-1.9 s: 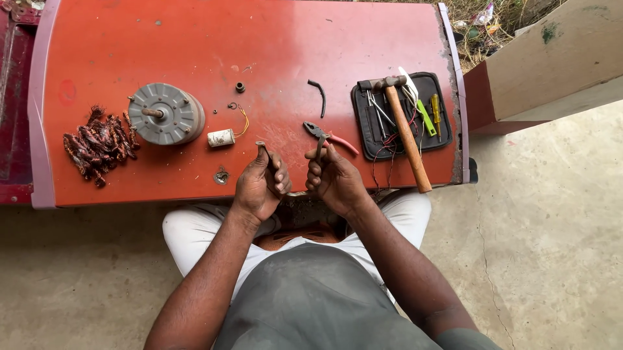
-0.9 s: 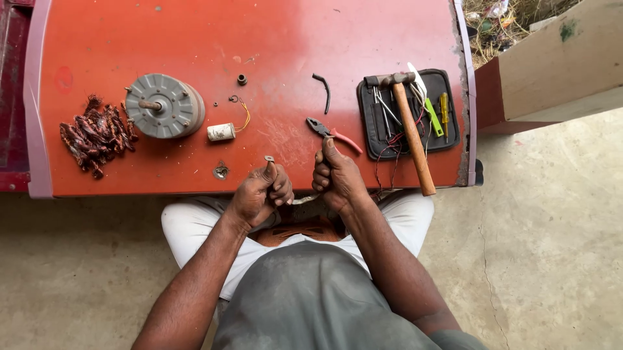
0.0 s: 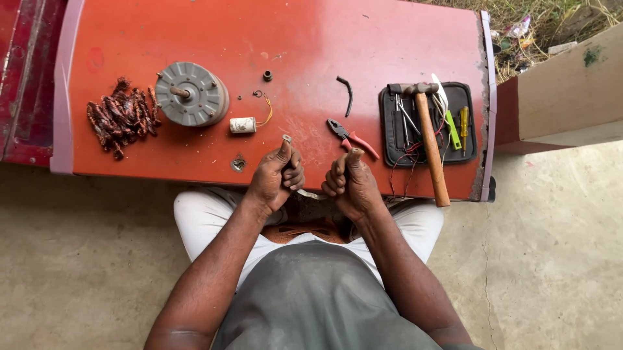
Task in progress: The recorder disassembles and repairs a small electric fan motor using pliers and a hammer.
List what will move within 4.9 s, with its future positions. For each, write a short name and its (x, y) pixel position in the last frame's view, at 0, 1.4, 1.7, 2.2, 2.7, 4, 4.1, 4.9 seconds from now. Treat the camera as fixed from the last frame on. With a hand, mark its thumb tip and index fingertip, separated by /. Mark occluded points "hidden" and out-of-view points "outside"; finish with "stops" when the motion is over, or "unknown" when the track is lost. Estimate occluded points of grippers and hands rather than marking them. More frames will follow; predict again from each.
grey round fan motor: (192, 94) (192, 94) (192, 94) (196, 93) (250, 102) (320, 131) stops
curved metal strip bracket: (313, 195) (314, 204) (339, 200) (358, 203) (358, 206) (365, 212) (364, 213) (333, 222)
left hand: (281, 141)/(291, 164) (282, 152)/(296, 170) (222, 121)/(132, 92) (216, 105)/(162, 72) (213, 107)/(238, 84) (317, 170)/(306, 113) (316, 171)/(304, 113) (318, 207)/(324, 197)
right hand: (362, 150)/(342, 172) (347, 147)/(338, 160) (400, 158)/(384, 168) (423, 175)/(407, 182) (424, 181)/(409, 187) (426, 191)/(411, 197) (426, 190)/(411, 197) (366, 177)/(345, 184)

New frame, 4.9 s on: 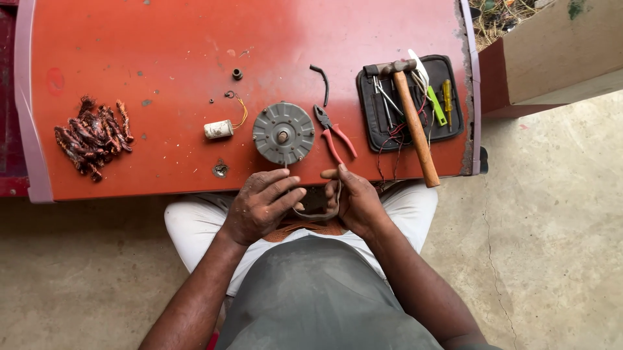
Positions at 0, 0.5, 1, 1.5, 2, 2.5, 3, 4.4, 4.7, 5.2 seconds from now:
curved metal strip bracket: (315, 216) (290, 144) (287, 88) (286, 103) (288, 107) (294, 108) (286, 119) (282, 131) stops
left hand: (297, 204)/(302, 192) (273, 160)/(272, 143) (272, 112)/(273, 99) (269, 121)/(271, 106) (269, 125)/(273, 109) (270, 128)/(273, 112) (263, 136)/(267, 123) (254, 133)/(253, 123) stops
right hand: (345, 166)/(325, 176) (328, 159)/(318, 154) (318, 119)/(310, 106) (330, 133)/(329, 116) (320, 135)/(323, 115) (318, 130)/(318, 123) (318, 129)/(318, 123) (311, 132)/(313, 124) stops

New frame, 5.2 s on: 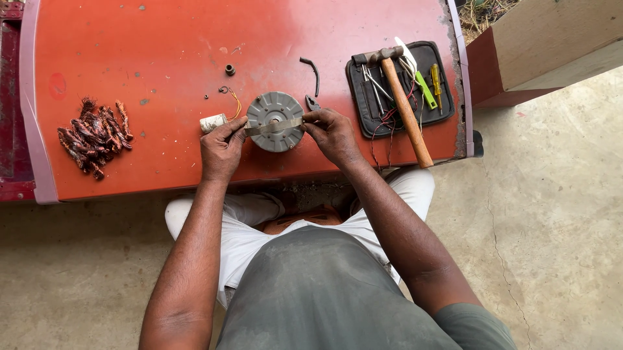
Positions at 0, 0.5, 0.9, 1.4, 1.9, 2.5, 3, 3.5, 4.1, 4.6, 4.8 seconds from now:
curved metal strip bracket: (274, 127) (275, 127) (274, 105) (271, 104) (274, 108) (273, 103) (275, 101) (282, 126) (291, 106) (293, 114) (290, 118)
left hand: (245, 129)/(245, 117) (252, 131)/(246, 118) (254, 128)/(249, 122) (254, 128)/(250, 125) (255, 128)/(249, 123) (257, 131)/(248, 122) (235, 126)/(237, 108) (263, 116)/(266, 111) (280, 93)/(283, 92) (295, 111)/(281, 123) (291, 116)/(267, 128)

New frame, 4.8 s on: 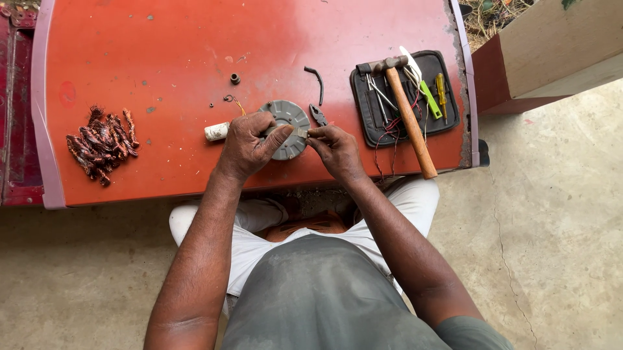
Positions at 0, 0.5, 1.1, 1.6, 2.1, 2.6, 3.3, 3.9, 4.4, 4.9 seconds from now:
curved metal strip bracket: (290, 129) (277, 131) (271, 127) (274, 123) (261, 129) (266, 129) (263, 131) (265, 128) (265, 129) (272, 133)
small dark metal nut: (211, 105) (211, 105) (211, 105) (238, 113) (268, 123) (303, 134) (302, 134) (302, 134) hidden hidden
left hand: (291, 129)/(267, 139) (282, 127)/(256, 138) (286, 124)/(257, 135) (286, 119)/(264, 131) (278, 123)/(250, 135) (281, 126)/(250, 139) (281, 128)/(255, 138) stops
right hand: (308, 141)/(310, 136) (311, 143)/(308, 132) (264, 85)/(261, 81) (215, 100)/(216, 100) (257, 66)/(256, 61) (307, 138)/(304, 130) (302, 139)/(301, 133) (297, 145)/(303, 133) (304, 140)/(300, 132) (305, 143)/(303, 132)

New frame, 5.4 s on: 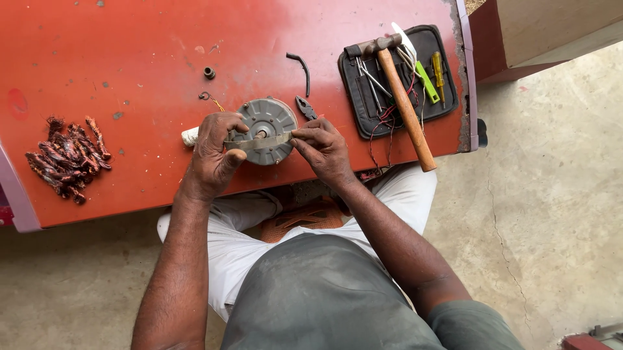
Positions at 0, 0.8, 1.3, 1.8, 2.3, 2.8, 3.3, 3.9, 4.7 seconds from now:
curved metal strip bracket: (260, 143) (253, 104) (250, 91) (253, 89) stops
left hand: (243, 156)/(245, 129) (271, 131)/(254, 98) (273, 124)/(260, 100) (276, 124)/(264, 101) stops
right hand: (293, 142)/(293, 134) (294, 130)/(291, 119) (294, 123)/(299, 113) (295, 124)/(303, 110) (294, 127)/(297, 114) (295, 125)/(306, 113) (293, 127)/(297, 115) (293, 129)/(297, 116) (299, 121)/(295, 109)

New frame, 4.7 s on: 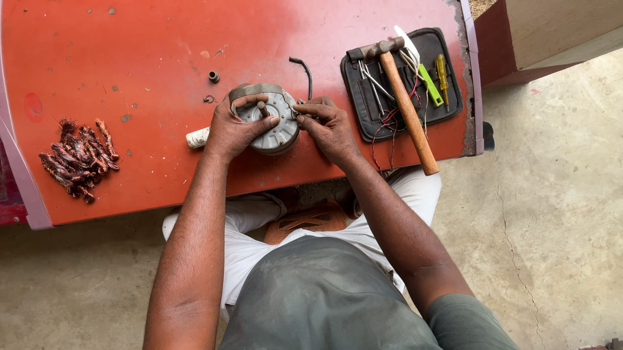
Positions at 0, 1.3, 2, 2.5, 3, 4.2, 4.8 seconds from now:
curved metal strip bracket: (256, 88) (266, 97) (272, 96) (273, 101) (283, 107) stops
right hand: (299, 118)/(295, 107) (298, 120)/(296, 113) (298, 123)/(301, 115) (305, 122)/(306, 111) (307, 132)/(311, 122) (312, 126)/(318, 120) (312, 123)/(315, 116)

